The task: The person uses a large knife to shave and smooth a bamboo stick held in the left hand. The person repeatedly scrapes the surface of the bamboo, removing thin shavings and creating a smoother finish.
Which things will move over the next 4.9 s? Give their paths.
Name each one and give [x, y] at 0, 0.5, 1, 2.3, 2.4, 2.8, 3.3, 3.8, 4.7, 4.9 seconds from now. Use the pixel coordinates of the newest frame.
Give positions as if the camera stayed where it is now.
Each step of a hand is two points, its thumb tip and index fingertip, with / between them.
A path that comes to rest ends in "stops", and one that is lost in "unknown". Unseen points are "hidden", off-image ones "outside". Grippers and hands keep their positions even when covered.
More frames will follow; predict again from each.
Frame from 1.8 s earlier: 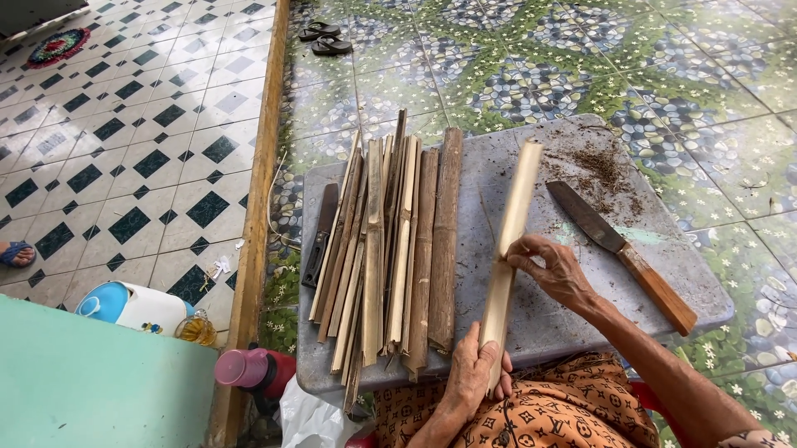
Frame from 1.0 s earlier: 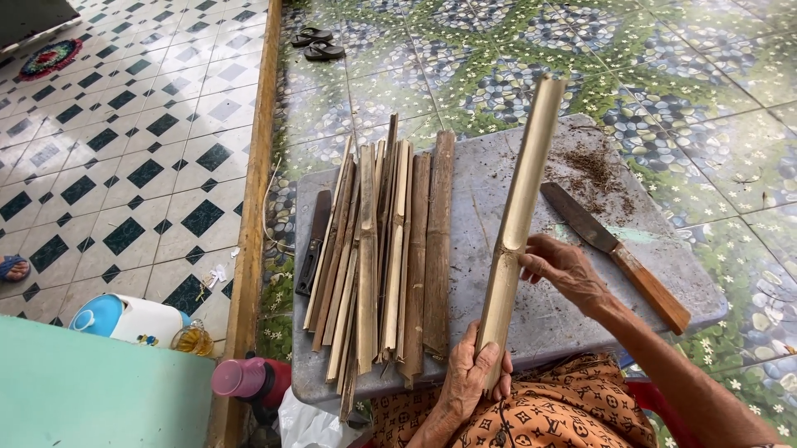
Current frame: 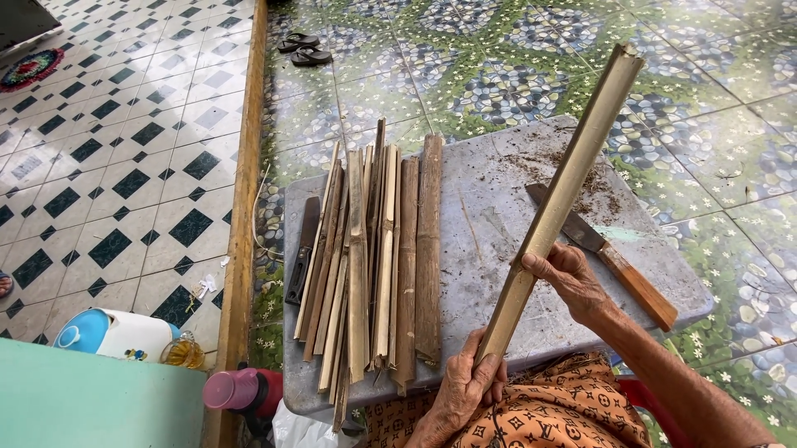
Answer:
split bamboo stick: [526, 264] [528, 265] [536, 268] [489, 263] stops
large knife with wooden handle: [600, 246] [600, 246] [600, 246] [595, 235] [595, 222] [582, 172] [572, 160] [563, 174] [544, 222] [531, 265]
left hand: [497, 355]/[502, 329] [497, 356]/[503, 332] [499, 359]/[502, 330] [472, 357]/[458, 323] [471, 358]/[458, 322] [475, 362]/[463, 327] [471, 360]/[459, 325] [468, 360]/[455, 324] [470, 355]/[460, 321] [471, 354]/[461, 322]
right hand: [527, 261]/[526, 270] [533, 254]/[519, 264] [565, 229]/[559, 239] [601, 252]/[606, 230] [601, 241]/[608, 217] [581, 184]/[589, 160] [570, 173]/[572, 147] [563, 187]/[563, 165] [555, 235]/[547, 214] [544, 280]/[530, 254]

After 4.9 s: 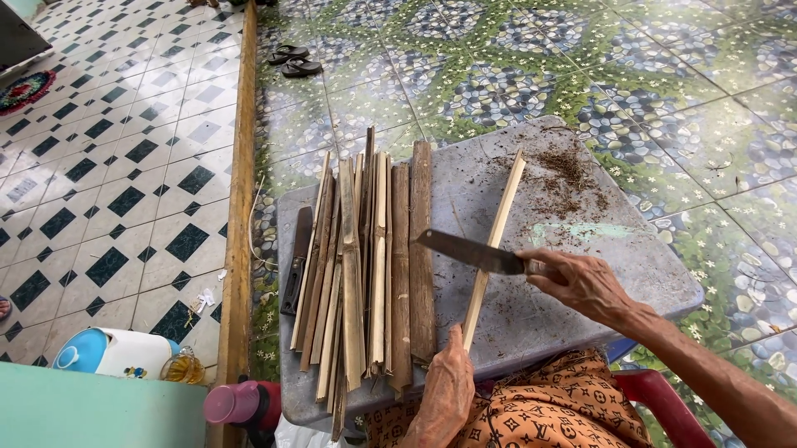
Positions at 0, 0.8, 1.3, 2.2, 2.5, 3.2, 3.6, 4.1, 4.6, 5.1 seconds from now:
split bamboo stick: [484, 270] [485, 264] [486, 265] [491, 264] [495, 264] [492, 265] [492, 265] [491, 267] [494, 253] [486, 269]
large knife with wooden handle: [523, 265] [552, 214] [551, 263] [559, 266] [562, 268] [564, 234] [580, 173] [576, 195] [539, 273] [583, 257]
left hand: [469, 357]/[457, 325] [469, 360]/[456, 324] [472, 361]/[457, 326] [465, 354]/[461, 329] [469, 355]/[466, 333] [468, 356]/[464, 331] [467, 354]/[463, 329] [467, 356]/[461, 327] [466, 352]/[462, 329] [495, 370]/[448, 308]
right hand: [537, 280]/[522, 255] [564, 228]/[556, 206] [560, 281]/[550, 251] [573, 289]/[568, 259] [575, 291]/[570, 258] [573, 250]/[572, 224] [579, 185]/[583, 163] [585, 209]/[580, 189] [554, 287]/[541, 264] [592, 274]/[591, 250]

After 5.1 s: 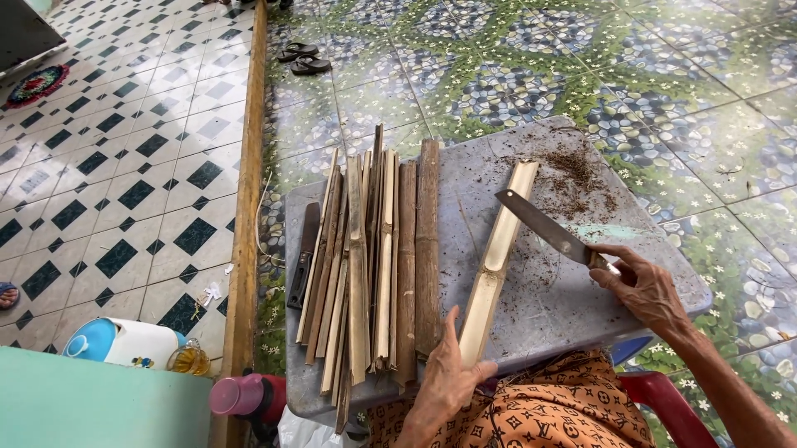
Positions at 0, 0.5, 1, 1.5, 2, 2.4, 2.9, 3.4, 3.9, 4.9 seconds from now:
large knife with wooden handle: [590, 258] [600, 231] [580, 172] [567, 173] [566, 179] [564, 204] [561, 205] [537, 278] [560, 256] [591, 273]
left hand: [499, 367]/[453, 305] [466, 371]/[473, 334] [478, 363]/[460, 332] [479, 360]/[467, 332] [479, 358]/[469, 335] [480, 361]/[471, 336] [478, 358]/[473, 340] [479, 355]/[474, 341] [481, 356]/[475, 342] [480, 359]/[462, 327]
right hand: [599, 275]/[599, 251] [609, 246]/[611, 223] [581, 182]/[583, 161] [571, 185]/[568, 166] [573, 191]/[569, 174] [570, 217]/[564, 194] [569, 217]/[564, 200] [554, 293]/[542, 268] [576, 271]/[565, 248] [596, 293]/[596, 258]

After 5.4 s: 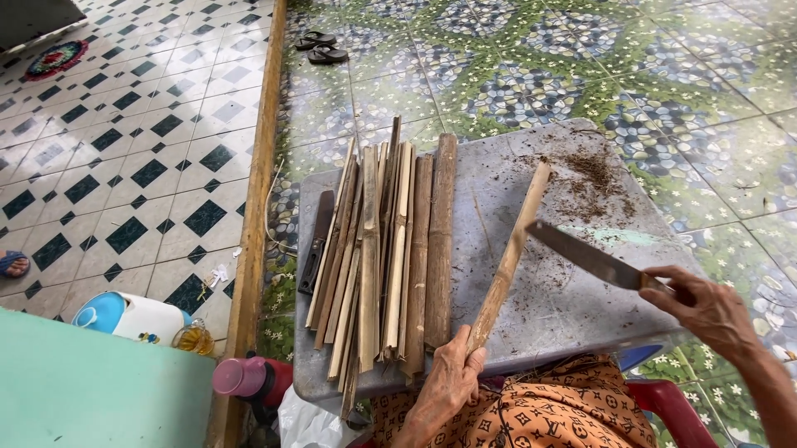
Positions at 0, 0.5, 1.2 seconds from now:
split bamboo stick: [507, 265] [499, 265] [486, 257]
large knife with wooden handle: [640, 281] [618, 291] [617, 223]
left hand: [485, 348]/[483, 344] [480, 342]/[480, 347] [472, 337]/[473, 343]
right hand: [653, 300]/[651, 276] [634, 302]/[625, 281] [621, 232]/[627, 218]

